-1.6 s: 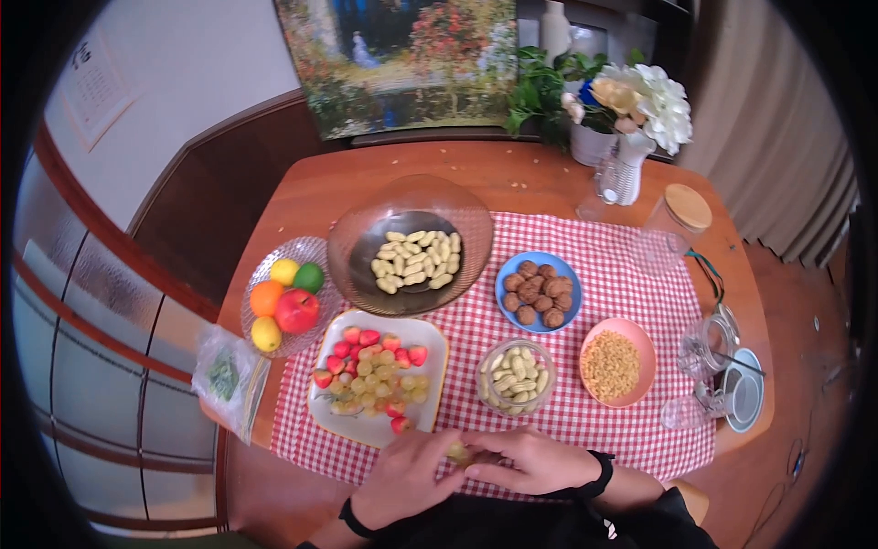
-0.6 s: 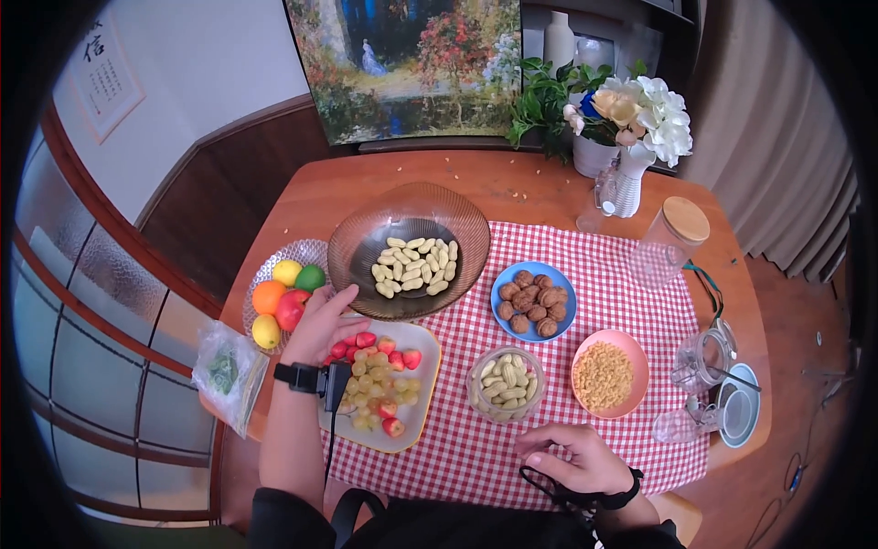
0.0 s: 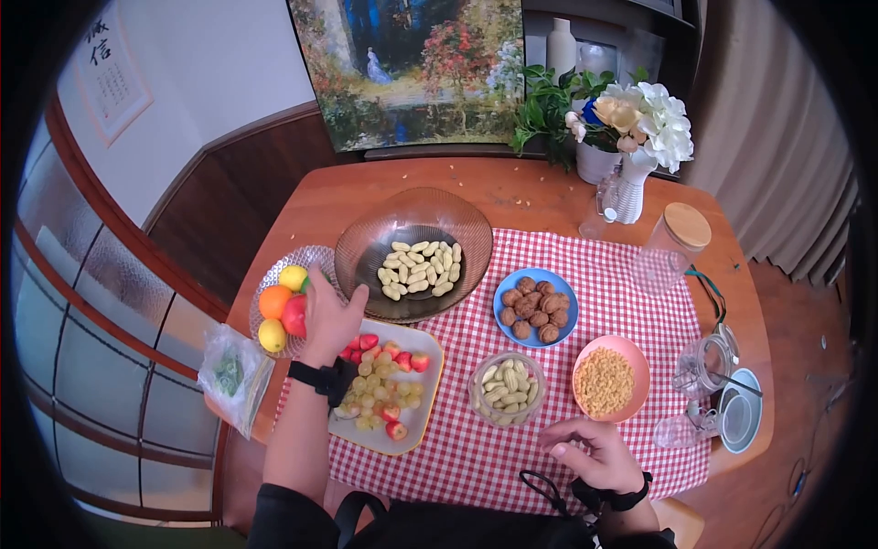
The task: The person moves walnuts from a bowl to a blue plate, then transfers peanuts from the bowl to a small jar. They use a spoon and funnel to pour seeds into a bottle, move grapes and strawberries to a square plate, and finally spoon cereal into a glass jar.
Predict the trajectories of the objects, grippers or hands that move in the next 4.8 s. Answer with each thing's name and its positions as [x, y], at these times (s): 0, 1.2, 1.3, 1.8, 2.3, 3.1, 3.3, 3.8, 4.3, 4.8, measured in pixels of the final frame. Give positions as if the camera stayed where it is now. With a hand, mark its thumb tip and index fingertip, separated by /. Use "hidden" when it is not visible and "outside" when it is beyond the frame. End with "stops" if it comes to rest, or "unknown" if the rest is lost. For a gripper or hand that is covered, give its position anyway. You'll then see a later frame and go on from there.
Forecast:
handful of peanuts: hidden hidden hidden hidden [452, 281] [526, 366] [520, 375] hidden hidden hidden
left hand: [364, 291]/[335, 267] [461, 323]/[465, 277] [463, 322]/[462, 278] [479, 305]/[459, 287] [462, 296]/[465, 291] [541, 384]/[546, 378] [530, 386]/[539, 372] [431, 277]/[421, 261] [444, 296]/[431, 283] [449, 334]/[440, 312]
right hand: [558, 447]/[549, 436] [585, 419]/[577, 401] [585, 417]/[577, 399] [583, 415]/[574, 400] stops

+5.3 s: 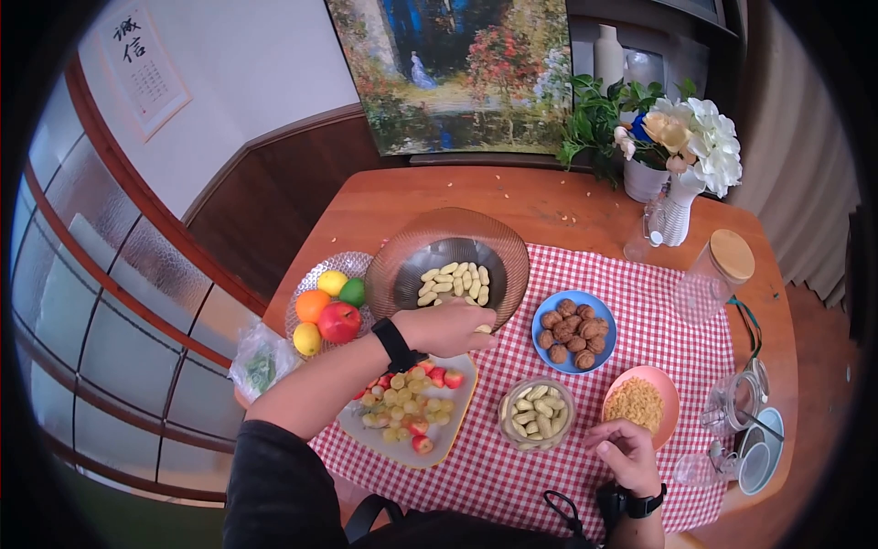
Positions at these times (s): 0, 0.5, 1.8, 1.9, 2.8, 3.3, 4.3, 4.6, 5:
handful of peanuts: [481, 329] [515, 357] hidden hidden hidden hidden hidden hidden hidden
left hand: [494, 346]/[479, 335] [527, 374]/[521, 364] [488, 297]/[471, 276] [490, 301]/[475, 274] [499, 348]/[473, 337] [480, 358]/[466, 336] [533, 384]/[540, 341] [477, 304]/[462, 265] [494, 334]/[487, 311]

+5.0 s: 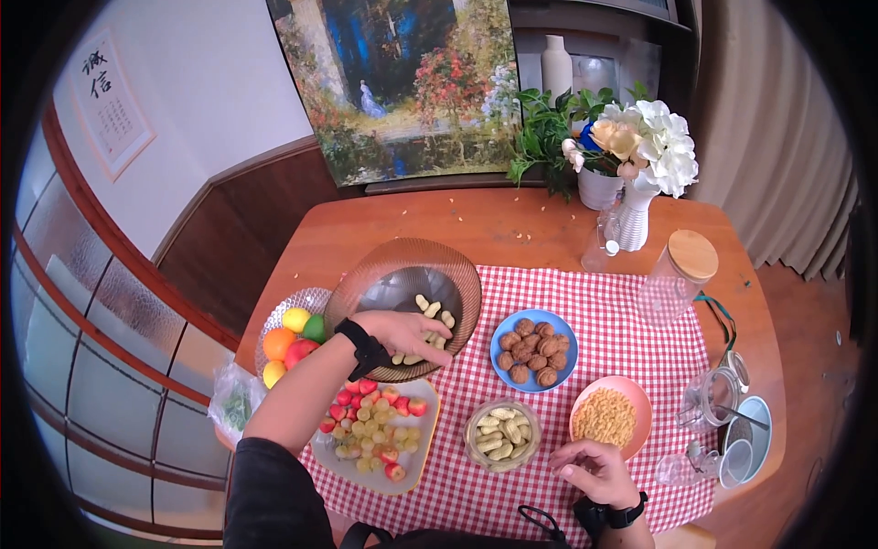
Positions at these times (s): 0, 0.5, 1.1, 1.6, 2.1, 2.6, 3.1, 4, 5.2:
handful of peanuts: hidden [432, 364] [435, 363] [431, 360] [494, 410] [507, 430] hidden hidden hidden
left hand: [449, 362]/[444, 338] [445, 396]/[439, 358] [450, 379]/[430, 365] [441, 375]/[432, 366] [518, 426]/[520, 415] [531, 434]/[528, 426] [426, 301]/[417, 305] [449, 360]/[425, 361] [423, 359]/[405, 347]

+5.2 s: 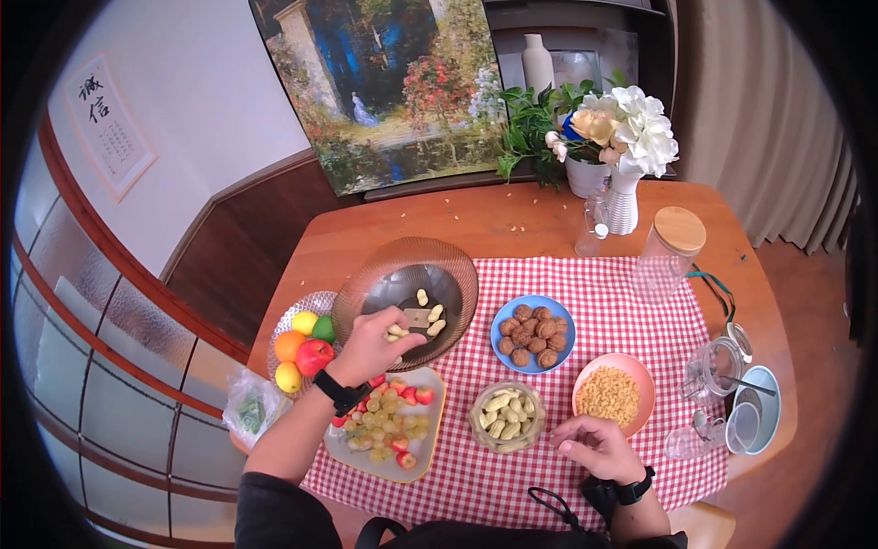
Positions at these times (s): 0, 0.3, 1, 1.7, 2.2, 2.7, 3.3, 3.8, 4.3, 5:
small glass jar of peanuts: [506, 417] [506, 417] [506, 417] [506, 417] [506, 417] [506, 417] [506, 417] [517, 418] [508, 420] [663, 323]
handful of peanuts: [397, 332] [477, 377] hidden hidden hidden hidden hidden hidden hidden hidden
handful of peanuts: [432, 316] [432, 316] [432, 316] [432, 316] hidden hidden [477, 376] hidden hidden hidden
left hand: [425, 344]/[407, 334] [501, 386]/[486, 374] [538, 417]/[531, 401] [438, 299]/[430, 283] [460, 327]/[452, 325] [455, 359]/[440, 352] [489, 384]/[483, 373] [527, 441]/[530, 390] [515, 454]/[520, 389] [671, 346]/[673, 294]
right hand: [562, 446]/[557, 435] [562, 448]/[555, 436] [564, 449]/[558, 436] [566, 448]/[562, 435] [564, 452]/[560, 439] [562, 449]/[557, 437] [561, 448]/[557, 436] [563, 448]/[557, 435] [561, 456]/[554, 441] [556, 471]/[547, 464]

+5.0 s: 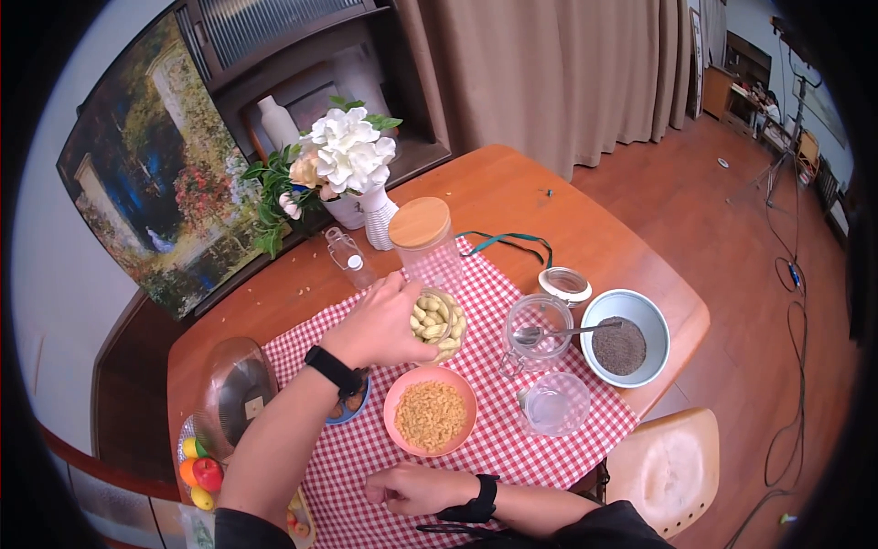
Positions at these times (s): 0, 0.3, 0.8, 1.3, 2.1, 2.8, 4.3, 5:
small glass jar of peanuts: [434, 324] [467, 313] [480, 302] [465, 309] stops
blue and white bowl of seeds: [624, 338] [624, 338] [624, 338] [624, 338] [623, 339] [644, 420] [244, 470] [238, 440]
translucent plastic funnel: [556, 405] [556, 405] [556, 405] [556, 405] [518, 467] [322, 522] [308, 547] [312, 530]
small clear glass bottle: [535, 405] [535, 405] [535, 405] [535, 405] [515, 456] [358, 520] hidden hidden
left hand: [432, 351]/[418, 297] [467, 333]/[455, 285] [485, 323]/[468, 282] [495, 418]/[499, 370] [523, 486]/[525, 449] [363, 525]/[341, 499] [187, 497]/[213, 455] [180, 476]/[205, 433]
right hand: [392, 502]/[378, 498] [392, 506]/[385, 501] [391, 503]/[384, 498] outside/[436, 533] [654, 353]/[646, 355] [680, 434]/[671, 428] [298, 482]/[300, 432] [336, 541]/[308, 492]

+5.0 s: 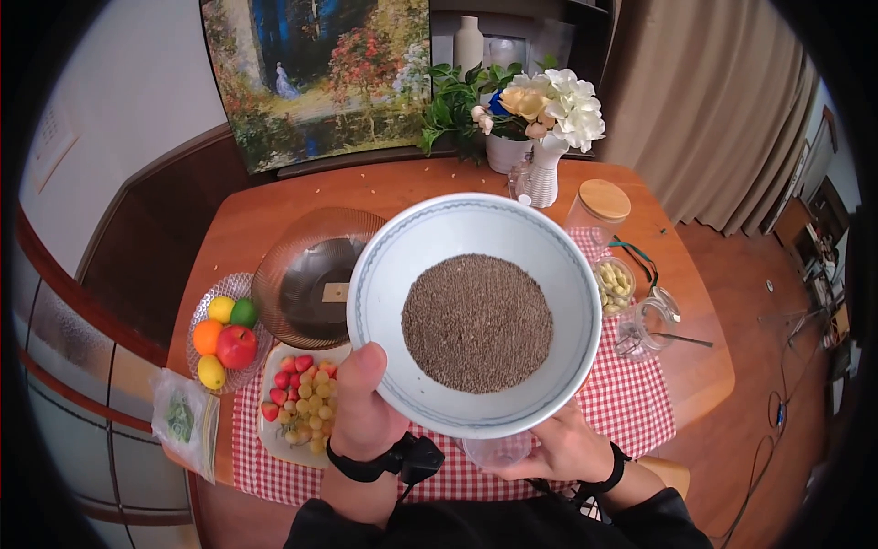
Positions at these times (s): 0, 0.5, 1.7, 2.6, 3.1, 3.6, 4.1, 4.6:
blue and white bowl of seeds: [475, 314] [478, 321] [477, 322] [458, 312] [461, 312] [461, 311] [457, 306] [450, 304]
metal spoon: [676, 338] [676, 338] [688, 320] [604, 372] [593, 374] [586, 375] [596, 403] [593, 426]
left hand: [354, 348]/[412, 293] [360, 362]/[414, 303] [375, 351]/[424, 295] [373, 344]/[421, 289] [384, 343]/[425, 290] [383, 337]/[431, 291] [380, 330]/[425, 285] [369, 330]/[415, 286]
right hand: [493, 466]/[499, 401] [578, 446]/[589, 377] [735, 344]/[726, 337] [728, 354]/[697, 360] [701, 358]/[672, 360] [693, 350]/[663, 353] [703, 364]/[676, 374] [701, 387]/[671, 399]

